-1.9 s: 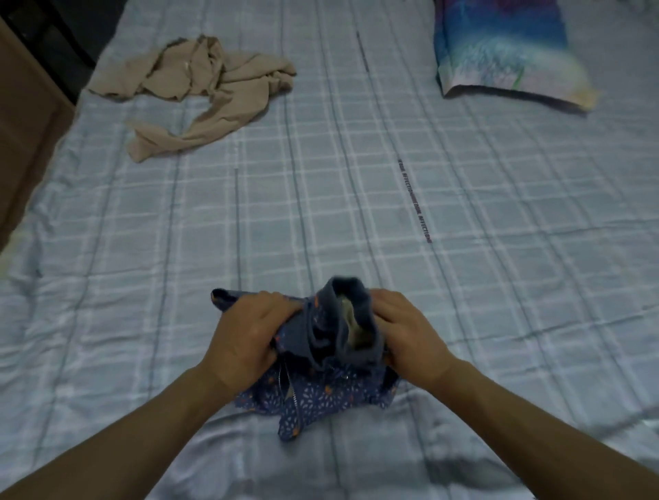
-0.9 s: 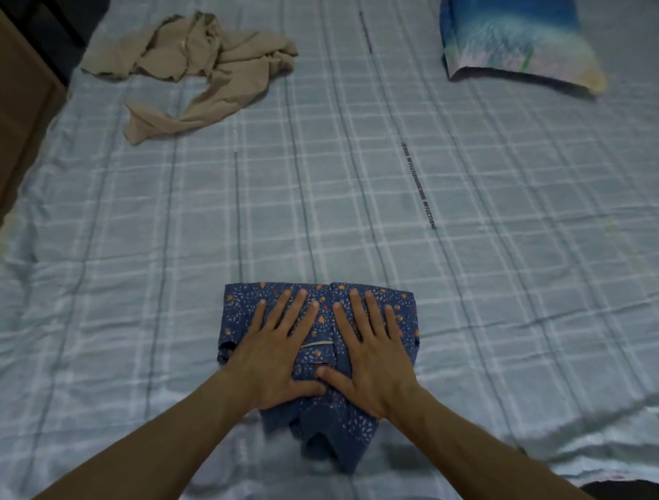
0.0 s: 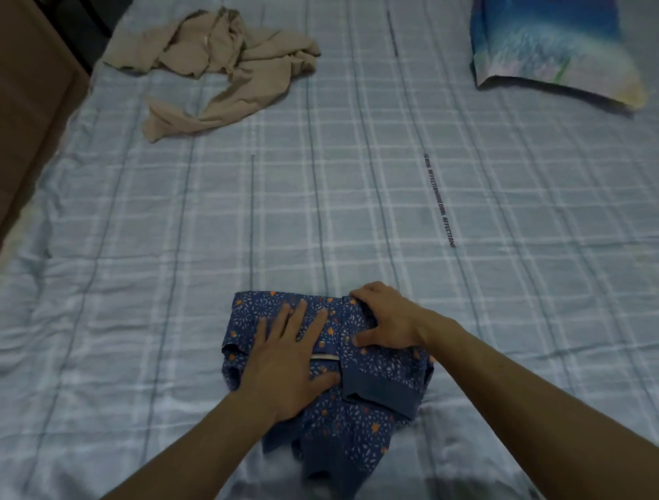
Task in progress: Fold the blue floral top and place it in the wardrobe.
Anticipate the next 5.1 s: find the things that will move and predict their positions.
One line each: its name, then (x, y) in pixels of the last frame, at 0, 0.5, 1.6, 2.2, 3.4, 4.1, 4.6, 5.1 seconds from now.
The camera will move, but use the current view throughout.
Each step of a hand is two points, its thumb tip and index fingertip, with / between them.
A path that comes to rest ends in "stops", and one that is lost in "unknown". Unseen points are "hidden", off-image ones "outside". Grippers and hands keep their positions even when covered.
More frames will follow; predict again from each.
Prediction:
blue floral top: (335, 376) (327, 381) (311, 378) hidden hidden hidden hidden hidden
left hand: (340, 374)/(325, 304) (310, 362)/(313, 308) (265, 384)/(287, 352) unknown
right hand: (350, 343)/(350, 295) (342, 369)/(350, 323) (366, 402)/(354, 372) unknown

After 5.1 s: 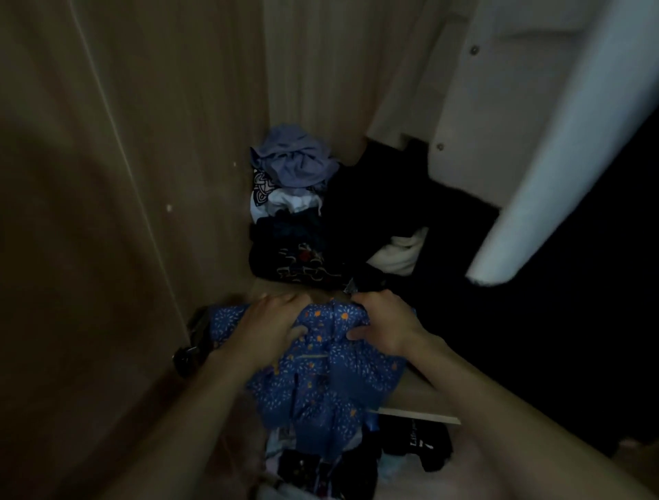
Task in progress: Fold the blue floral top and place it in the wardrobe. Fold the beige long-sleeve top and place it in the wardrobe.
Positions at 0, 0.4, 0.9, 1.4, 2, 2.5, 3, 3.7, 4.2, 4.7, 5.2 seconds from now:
blue floral top: (319, 361) (312, 336) (317, 333) (309, 323) (316, 318) (314, 317) (314, 317) (314, 317) hidden hidden hidden
left hand: (311, 326)/(310, 308) (303, 298)/(304, 277) (314, 311)/(305, 294) (314, 338)/(305, 309) (313, 329)/(301, 297) (330, 363)/(309, 314) outside/(395, 472) unknown
right hand: (343, 335)/(347, 313) (330, 304)/(336, 286) (313, 337)/(326, 296) (313, 332)/(327, 297) (328, 340)/(340, 306) (372, 385)/(378, 322) outside/(521, 478) unknown

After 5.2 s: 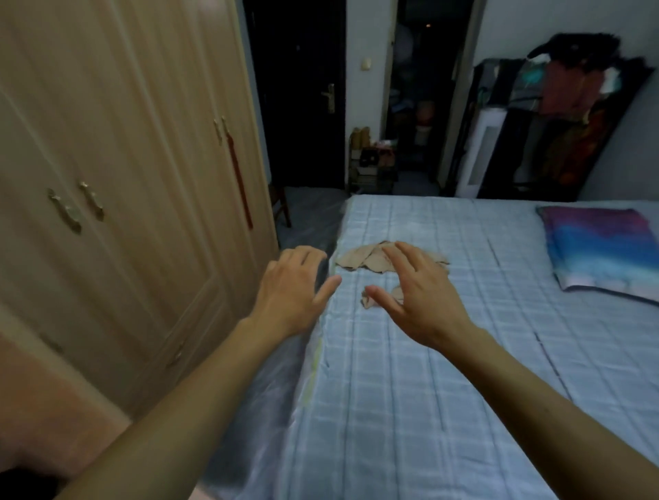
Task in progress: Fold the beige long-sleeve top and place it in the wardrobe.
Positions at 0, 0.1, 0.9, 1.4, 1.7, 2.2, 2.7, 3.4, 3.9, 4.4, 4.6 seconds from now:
beige long-sleeve top: (379, 260) (379, 260) (379, 260) (379, 260) (379, 260) (379, 260) (400, 262) (405, 279) (408, 300) (404, 296) (403, 296)
left hand: (338, 275)/(322, 261) (319, 265)/(308, 253) (376, 256)/(360, 251) (382, 261)/(368, 260) (381, 266)/(372, 265) (382, 295)/(378, 287) (373, 308)/(376, 304) (374, 329)/(378, 329) (391, 356)/(393, 352) (392, 312)/(392, 309) (393, 301)/(397, 287)
right hand: (369, 286)/(387, 249) (348, 276)/(368, 245) (426, 253)/(440, 234) (429, 258)/(436, 243) (418, 256)/(423, 244) (398, 285)/(401, 275) (402, 305)/(400, 305) (404, 323)/(404, 326) (413, 349)/(409, 343) (415, 313)/(415, 305) (409, 305)/(413, 294)

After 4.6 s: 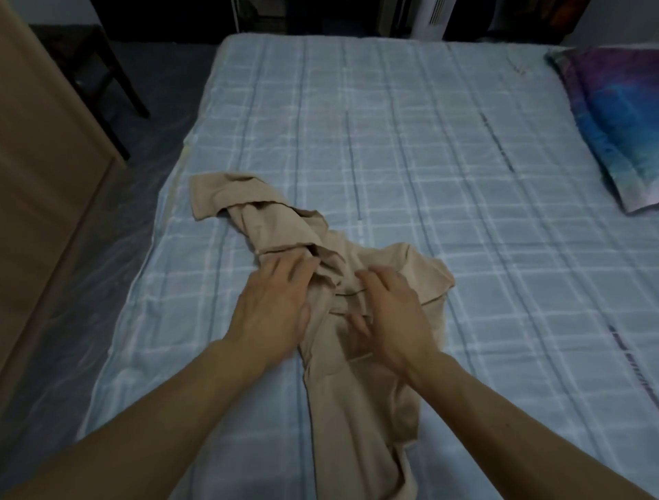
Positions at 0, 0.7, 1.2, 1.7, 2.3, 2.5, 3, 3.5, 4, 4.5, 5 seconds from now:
beige long-sleeve top: (332, 294) (348, 327) hidden hidden hidden hidden hidden hidden hidden hidden hidden
left hand: (305, 305)/(314, 265) (275, 301)/(288, 299) unknown
right hand: (347, 313)/(357, 276) (409, 284)/(403, 284) unknown

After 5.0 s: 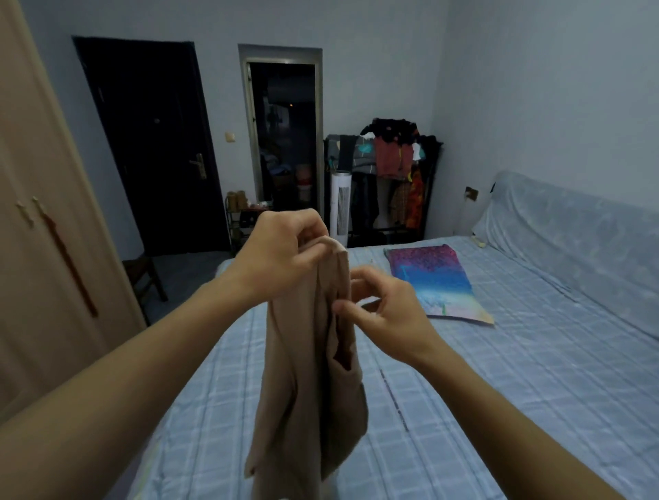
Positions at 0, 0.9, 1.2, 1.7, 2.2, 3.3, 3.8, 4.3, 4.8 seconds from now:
beige long-sleeve top: (309, 376) (307, 352) (290, 342) (275, 345) (261, 380) (284, 391) (278, 395) (259, 387) (275, 378)
left hand: (331, 240)/(327, 242) (241, 201)/(234, 207) (215, 197)/(209, 202) (205, 203)/(195, 205) (215, 256)/(210, 264) (253, 273)/(262, 267) (270, 262)/(270, 264) (259, 238)/(259, 241) (240, 285)/(234, 259)
right hand: (336, 304)/(338, 285) (374, 247)/(365, 254) (368, 216)/(358, 220) (346, 228)/(342, 222) (326, 249)/(339, 269) (286, 274)/(278, 280) (294, 275)/(280, 273) (318, 304)/(317, 310) (326, 286)/(324, 285)

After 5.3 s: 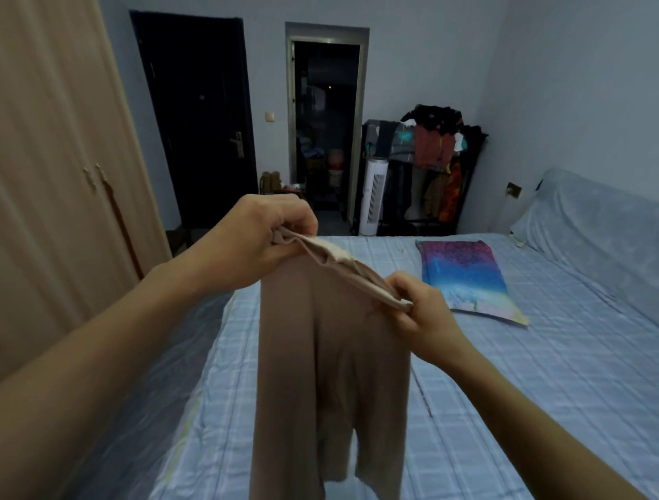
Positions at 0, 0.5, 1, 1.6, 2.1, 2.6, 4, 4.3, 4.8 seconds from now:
beige long-sleeve top: (324, 366) (303, 355) (331, 336) (345, 249) (340, 390) (334, 454) (342, 481) (342, 481) (343, 467)
left hand: (318, 241)/(311, 239) (285, 248)/(280, 246) (310, 230)/(311, 230) (331, 208)/(331, 206) (314, 363)/(313, 361) outside (341, 443)/(342, 437) (362, 410)/(364, 402) (371, 403)/(373, 396)
right hand: (383, 301)/(383, 303) (367, 304)/(358, 300) (372, 268)/(367, 262) (393, 232)/(388, 227) (381, 379)/(378, 375) outside (376, 432)/(380, 426) (376, 415)/(382, 414) (390, 399)/(388, 398)

